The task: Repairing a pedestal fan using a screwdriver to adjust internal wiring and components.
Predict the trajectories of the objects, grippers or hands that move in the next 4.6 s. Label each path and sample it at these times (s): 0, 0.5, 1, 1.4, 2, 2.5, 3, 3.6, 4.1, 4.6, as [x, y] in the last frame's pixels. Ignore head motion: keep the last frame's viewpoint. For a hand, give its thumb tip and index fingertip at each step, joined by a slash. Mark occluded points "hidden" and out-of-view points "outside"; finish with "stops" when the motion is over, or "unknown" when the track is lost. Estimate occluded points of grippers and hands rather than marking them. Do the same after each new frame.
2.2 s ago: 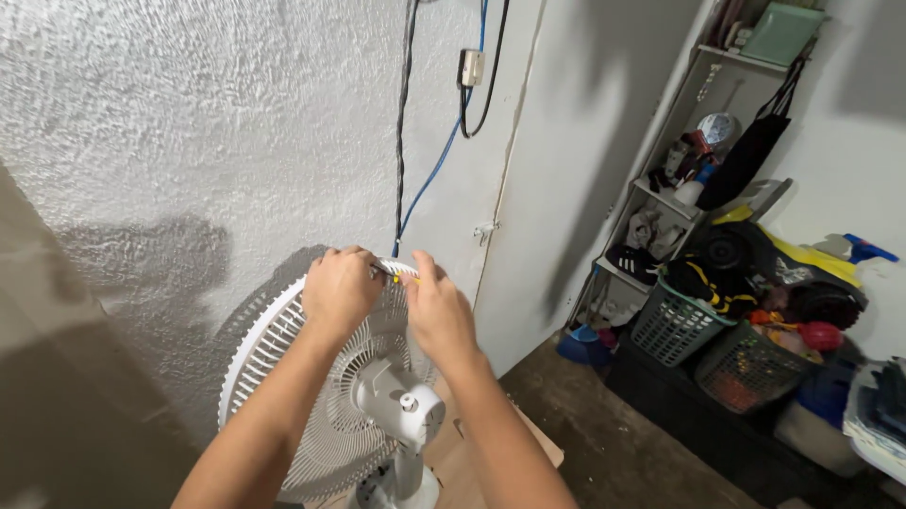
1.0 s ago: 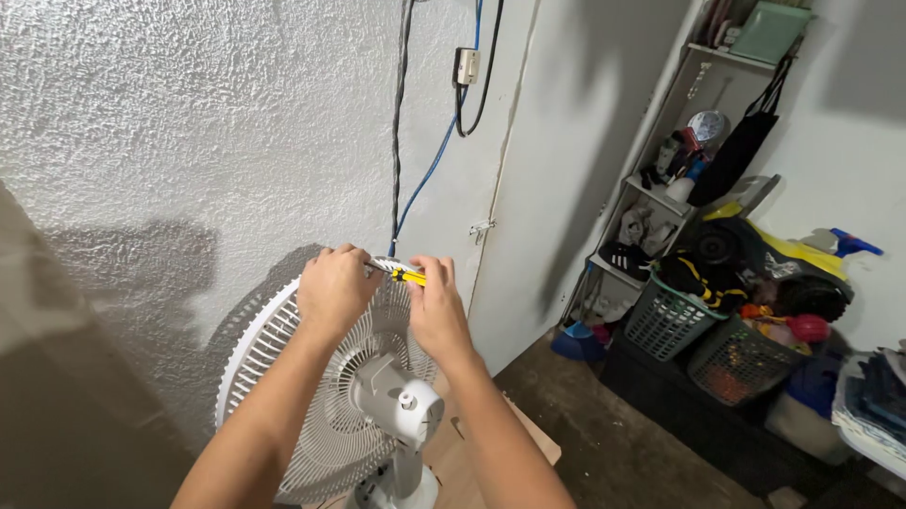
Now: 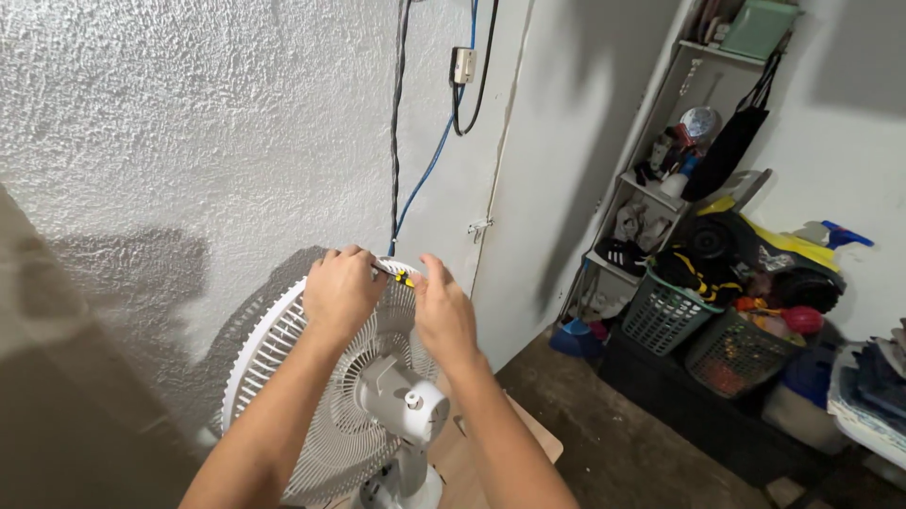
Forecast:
yellow and black screwdriver: [401, 279] [398, 279] [397, 280] [398, 280] [399, 279] [467, 311] [501, 403] [512, 444] [513, 445] [524, 428]
left hand: [381, 276]/[370, 267] [377, 275]/[369, 265] [374, 275]/[365, 266] [375, 274]/[367, 265] [383, 281]/[370, 268] [469, 307]/[458, 272] [489, 441]/[488, 432] [467, 471]/[460, 460] [475, 470]/[472, 461] [514, 471]/[512, 467]
right hand: [416, 276]/[423, 256] [411, 272]/[424, 260] [404, 287]/[411, 267] [415, 275]/[421, 274] [404, 283]/[412, 275] [471, 320]/[466, 301] [504, 416]/[502, 407] [515, 453]/[511, 446] [516, 453]/[512, 447] [528, 438]/[523, 430]

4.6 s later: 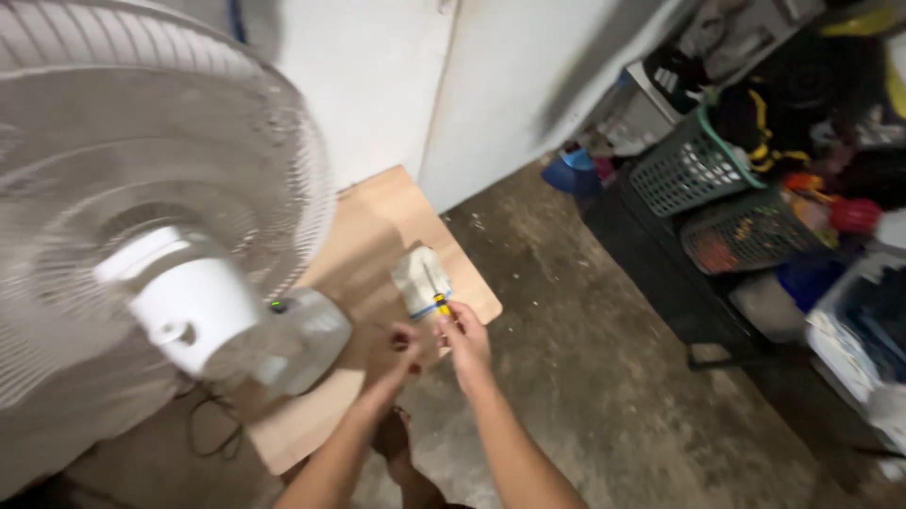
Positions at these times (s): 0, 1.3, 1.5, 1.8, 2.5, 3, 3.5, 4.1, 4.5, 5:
yellow and black screwdriver: [442, 303] outside outside outside outside [72, 500] [46, 507] [46, 503] [48, 495] [66, 480]
small dark screw: hidden outside outside outside [142, 393] [152, 368] [132, 372] hidden hidden hidden
left hand: [417, 344]/[416, 339] outside outside/[7, 496] outside/[37, 469] [124, 391]/[135, 381] [139, 367]/[158, 359] [128, 379]/[140, 364] [73, 406]/[84, 399] unknown
right hand: [442, 316]/[441, 303] outside outside outside outside outside/[91, 487] outside/[63, 495] outside/[62, 491] outside/[66, 485] [54, 506]/[83, 470]

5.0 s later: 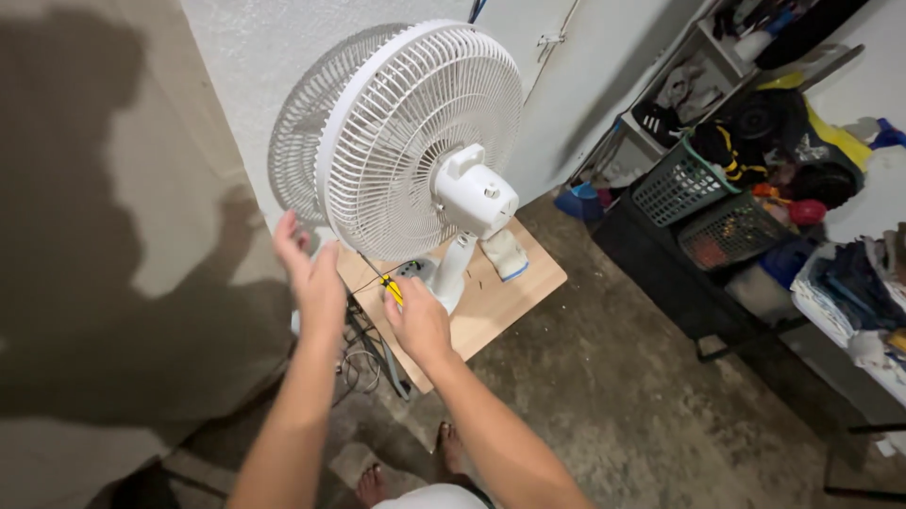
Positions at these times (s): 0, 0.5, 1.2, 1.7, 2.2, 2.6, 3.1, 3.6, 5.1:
left hand: [328, 245]/[291, 214] [353, 256]/[332, 224] [370, 269]/[328, 229] [370, 265]/[327, 224] [372, 268]/[325, 226] stops
right hand: [387, 296]/[394, 282] [394, 295]/[399, 284] [406, 283]/[406, 283] [403, 285]/[407, 289] [398, 287]/[409, 276] [403, 282]/[406, 279] [400, 287]/[409, 278] [401, 283]/[407, 280] [397, 289]/[412, 273]

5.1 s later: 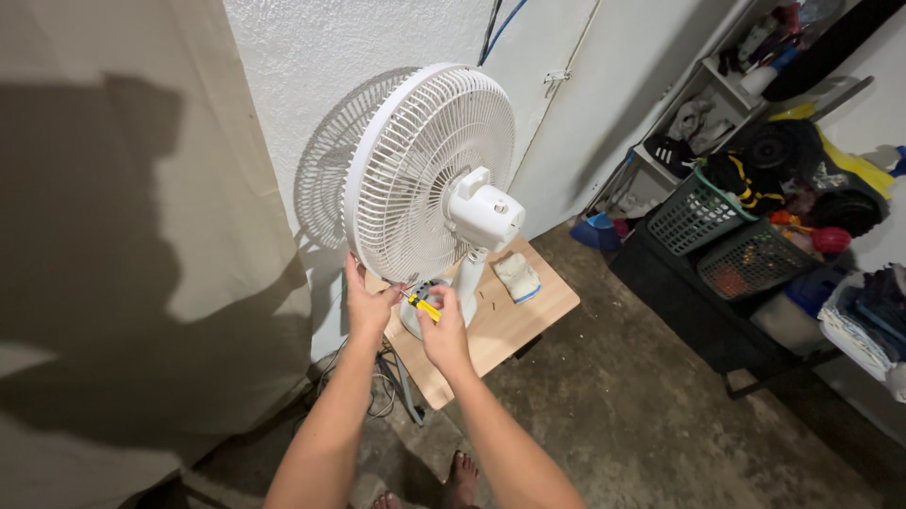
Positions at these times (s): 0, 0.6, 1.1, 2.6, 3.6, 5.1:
yellow and black screwdriver: [418, 301] [421, 296] [419, 293] [418, 296] [414, 296] [503, 318]
left hand: [398, 287]/[352, 249] [401, 286]/[355, 250] [402, 285]/[353, 251] [403, 287]/[355, 253] [401, 282]/[354, 253] [451, 316]/[447, 316]
right hand: [419, 302]/[432, 288] [422, 296]/[438, 281] [432, 291]/[433, 290] [435, 291]/[433, 288] [426, 295]/[427, 294] [507, 317]/[508, 318]

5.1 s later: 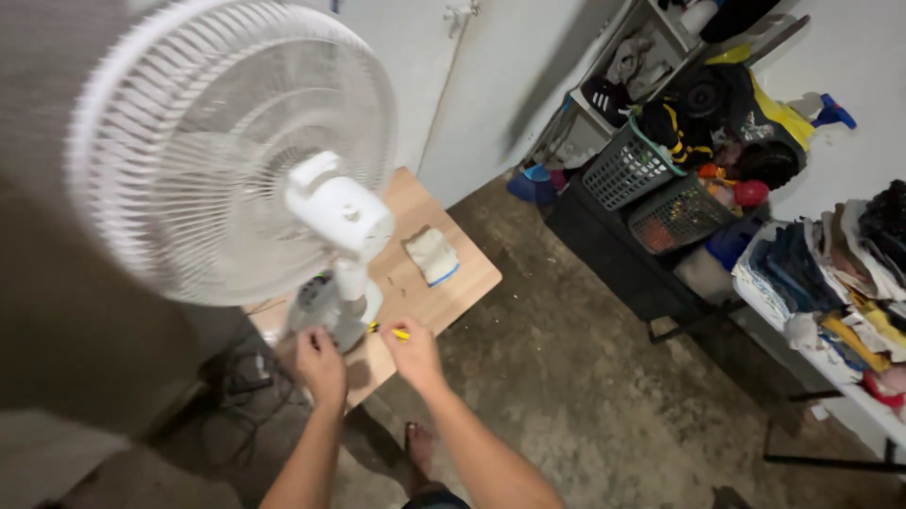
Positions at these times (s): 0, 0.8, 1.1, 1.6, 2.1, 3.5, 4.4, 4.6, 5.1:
yellow and black screwdriver: [379, 328] [496, 299] [499, 300] [489, 283] [372, 309] [120, 350] [106, 319] stops
small dark screw: [403, 291] [403, 291] [417, 297] [452, 310] [303, 290] [166, 244] [160, 221] hidden hidden
left hand: [319, 327]/[317, 325] [423, 298]/[420, 294] [426, 302]/[422, 303] [450, 303]/[454, 297] [287, 299]/[297, 285] [121, 255]/[141, 242] [139, 283]/[130, 235] stops
right hand: [384, 328]/[388, 327] [500, 299]/[500, 301] [505, 303]/[503, 303] [498, 288]/[494, 284] [387, 317]/[384, 305] [120, 377]/[142, 354] [114, 351]/[101, 298] [119, 352]/[104, 305] [119, 343]/[101, 296]

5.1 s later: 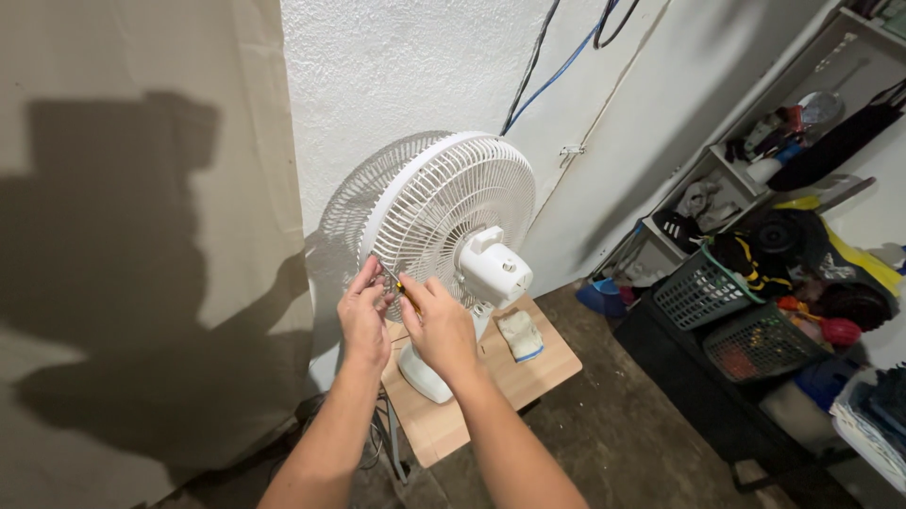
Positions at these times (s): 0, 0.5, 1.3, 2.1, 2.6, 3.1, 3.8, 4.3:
yellow and black screwdriver: [401, 287] [404, 286] [414, 285] stops
left hand: [379, 286]/[373, 259] [383, 269]/[363, 232] [384, 266]/[369, 238] [387, 269]/[377, 250] [387, 270]/[368, 248] [389, 271]/[373, 250] [395, 272]/[359, 239] [394, 273]/[360, 238]
right hand: [401, 302]/[400, 276] [404, 300]/[401, 274] [413, 296]/[417, 279] [419, 283]/[426, 276] [419, 289]/[428, 271] [431, 279]/[434, 269] [428, 286]/[436, 269] [429, 288]/[434, 269]

